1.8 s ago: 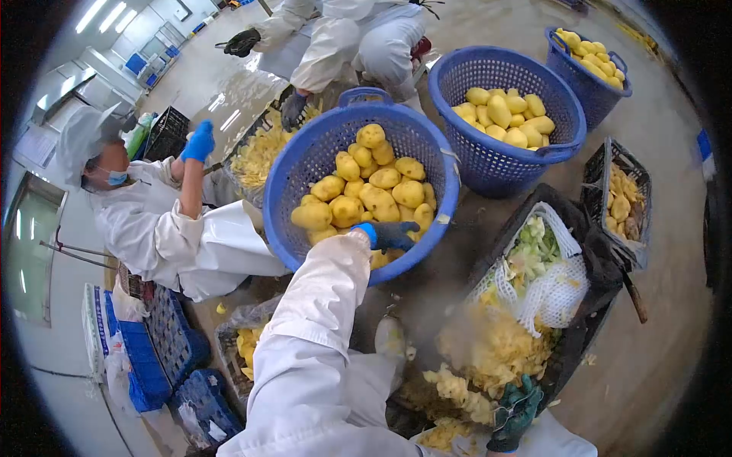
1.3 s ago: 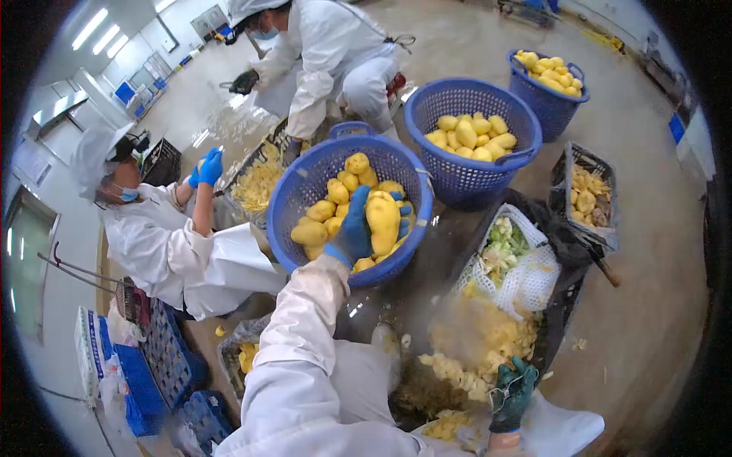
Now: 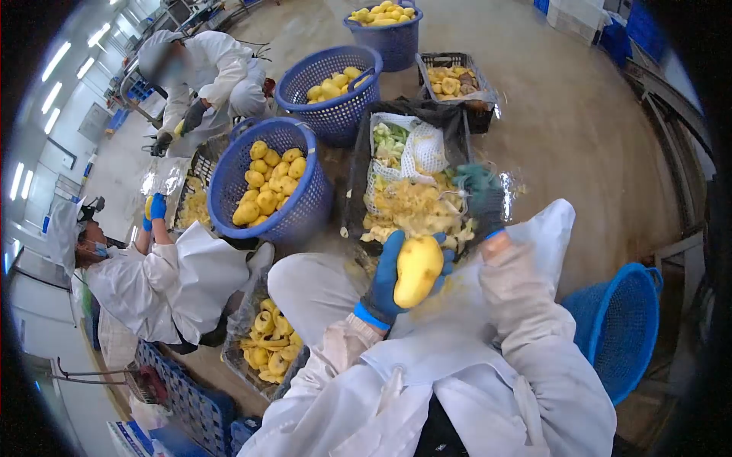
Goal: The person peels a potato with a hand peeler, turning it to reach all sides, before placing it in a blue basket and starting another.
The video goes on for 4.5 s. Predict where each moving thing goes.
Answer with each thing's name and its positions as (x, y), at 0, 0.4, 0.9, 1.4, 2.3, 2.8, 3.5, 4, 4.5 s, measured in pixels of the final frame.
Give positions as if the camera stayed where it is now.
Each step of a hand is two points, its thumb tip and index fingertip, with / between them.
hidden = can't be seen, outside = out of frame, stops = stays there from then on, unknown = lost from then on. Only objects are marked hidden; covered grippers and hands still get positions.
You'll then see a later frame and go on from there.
metal hand peeler: (463, 197) (434, 250) (459, 232) (458, 240) (465, 230) (461, 235) (492, 210) (475, 221) (466, 230)
long tapered yellow potato: (417, 271) (430, 284) (434, 279) (435, 275) (438, 268) (438, 268) (430, 272) (416, 260) (419, 259)
left hand: (396, 233)/(433, 233) (435, 289)/(441, 254) (443, 288)/(447, 258) (444, 294)/(436, 251) (450, 288)/(434, 243) (450, 290)/(433, 243) (413, 252)/(441, 253) (400, 241)/(421, 238) (408, 241)/(422, 240)
right hand: (466, 172)/(459, 172) (437, 222)/(429, 209) (463, 207)/(452, 209) (452, 224)/(439, 217) (470, 211)/(460, 211) (472, 214)/(462, 214) (494, 193)/(481, 191) (477, 206)/(465, 200) (472, 207)/(456, 203)

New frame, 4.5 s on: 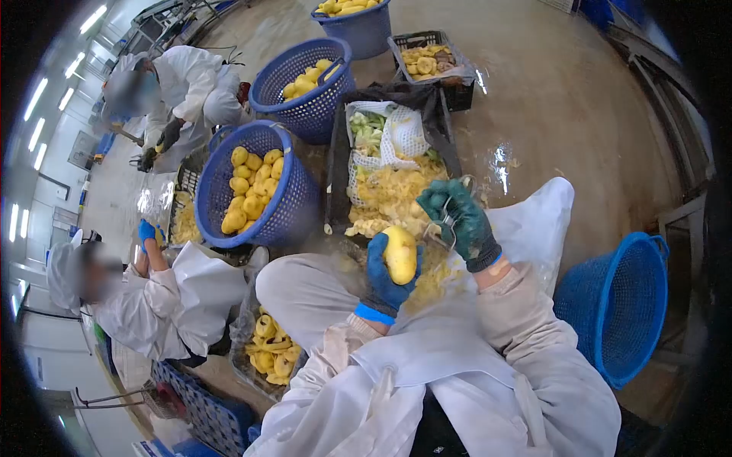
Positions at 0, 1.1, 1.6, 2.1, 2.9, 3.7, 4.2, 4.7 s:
metal hand peeler: (444, 219) (449, 201) (448, 211) (412, 253) (456, 200) (447, 230) (419, 256) (454, 210)
long tapered yellow potato: (399, 254) (410, 256) (401, 245) (403, 249) (418, 263) (403, 255) (403, 253) (399, 248)
left hand: (385, 237)/(401, 233) (396, 236)/(417, 231) (383, 229)/(405, 222) (420, 257)/(405, 230) (422, 263)/(416, 225) (403, 255)/(404, 227) (419, 257)/(407, 224) (397, 242)/(401, 220)
right hand: (447, 194)/(431, 191) (447, 174)/(438, 168) (446, 188)/(434, 185) (427, 209)/(413, 207) (446, 182)/(435, 177) (453, 199)/(438, 194) (435, 206)/(421, 208) (442, 192)/(434, 189)

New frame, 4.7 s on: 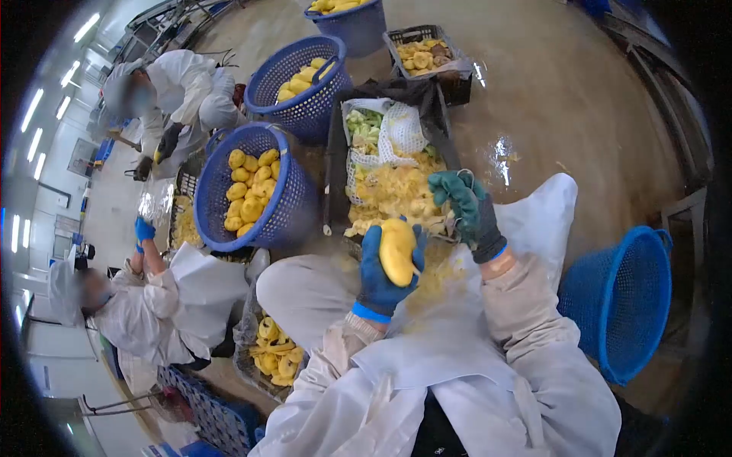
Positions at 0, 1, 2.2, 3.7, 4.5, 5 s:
metal hand peeler: (453, 210) (458, 192) (427, 222) (413, 251) (441, 217) (449, 204)
long tapered yellow potato: (397, 251) (410, 258) (420, 259) (404, 248) (406, 248) (408, 257)
left hand: (395, 246)/(399, 222) (407, 252)/(417, 227) (426, 274)/(420, 233) (418, 257)/(406, 232) (422, 253)/(406, 232) (418, 262)/(401, 238)
right hand: (440, 192)/(431, 189) (463, 160)/(448, 160) (447, 182)/(436, 184) (434, 205)/(424, 196) (438, 200)/(430, 191) (461, 178)/(441, 177)

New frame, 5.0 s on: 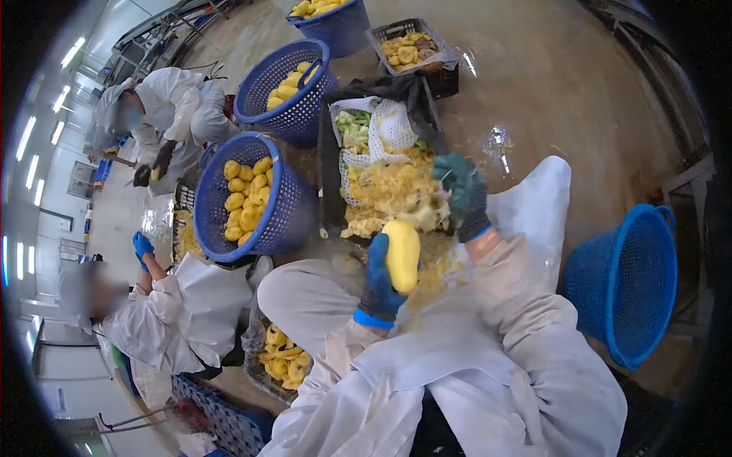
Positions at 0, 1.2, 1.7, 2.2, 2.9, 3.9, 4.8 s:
metal hand peeler: (438, 199) (424, 209) (413, 226) (403, 255) (456, 200) (451, 192) (413, 193)
long tapered yellow potato: (400, 256) (399, 253) (398, 259) (395, 256) (388, 239) (392, 239) hidden
left hand: (412, 260)/(392, 238) (397, 259)/(372, 220) (399, 255)/(399, 227) (384, 238)/(407, 227) (372, 234)/(382, 225) (375, 228)/(389, 221) (239, 190)/(237, 188)
right hand: (448, 172)/(428, 172) (441, 169)/(426, 172) (430, 191)/(419, 181) (427, 197)/(412, 195) (478, 165)/(457, 164) (472, 153)/(463, 161) (418, 158)/(417, 166)

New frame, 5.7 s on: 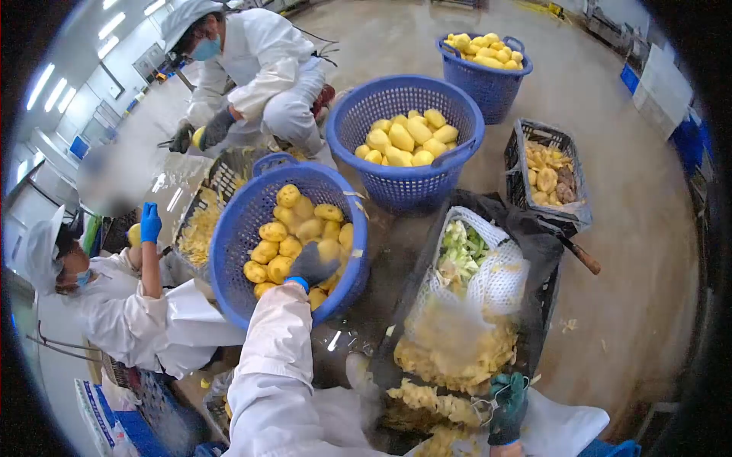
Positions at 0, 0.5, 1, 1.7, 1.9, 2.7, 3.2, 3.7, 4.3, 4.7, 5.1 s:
metal hand peeler: (489, 403) (501, 439) (540, 406) outside (527, 419) outside (496, 450) outside (514, 440) (470, 449) (513, 444)
thick oblong yellow potato: hidden (371, 398) outside outside outside outside outside outside outside outside outside
left hand: (337, 261)/(322, 250) (333, 373)/(397, 367) outside outside outside outside outside outside/(462, 451) outside/(460, 452) outside/(464, 453) outside
right hand: (521, 375)/(511, 378) (530, 410)/(519, 410) (571, 383)/(557, 380) outside (560, 398)/(550, 386) (515, 449)/(519, 433) (532, 431)/(517, 419) (535, 444)/(513, 436) (536, 426)/(516, 422) (527, 421)/(513, 413) (553, 422)/(540, 414)

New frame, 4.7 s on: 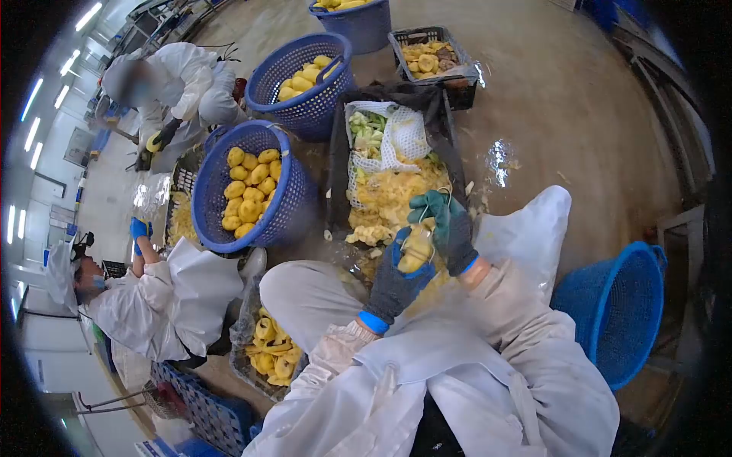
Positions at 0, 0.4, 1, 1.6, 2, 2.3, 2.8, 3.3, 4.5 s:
metal hand peeler: (420, 238) (457, 219) (431, 234) (431, 231) (449, 209) (447, 207) (463, 196) (444, 210) (430, 220)
thick oblong yellow potato: (414, 250) (409, 260) (404, 247) (405, 240) (396, 237) (397, 231) (394, 228) (398, 231) (421, 239)
left hand: (431, 269)/(406, 231) (401, 252)/(416, 240) (402, 253)/(406, 233) (429, 247)/(410, 227) (382, 225)/(395, 219) (378, 217)/(392, 212) (373, 217)/(385, 208) (381, 217)/(395, 208) (427, 239)/(422, 213)
right hand: (447, 186)/(434, 189) (475, 179)/(460, 180) (456, 197)/(440, 198) (455, 192)/(435, 193) (465, 186)/(453, 182) (476, 173)/(460, 171) (488, 168)/(474, 158) (472, 172)/(454, 174) (455, 176)/(433, 180)

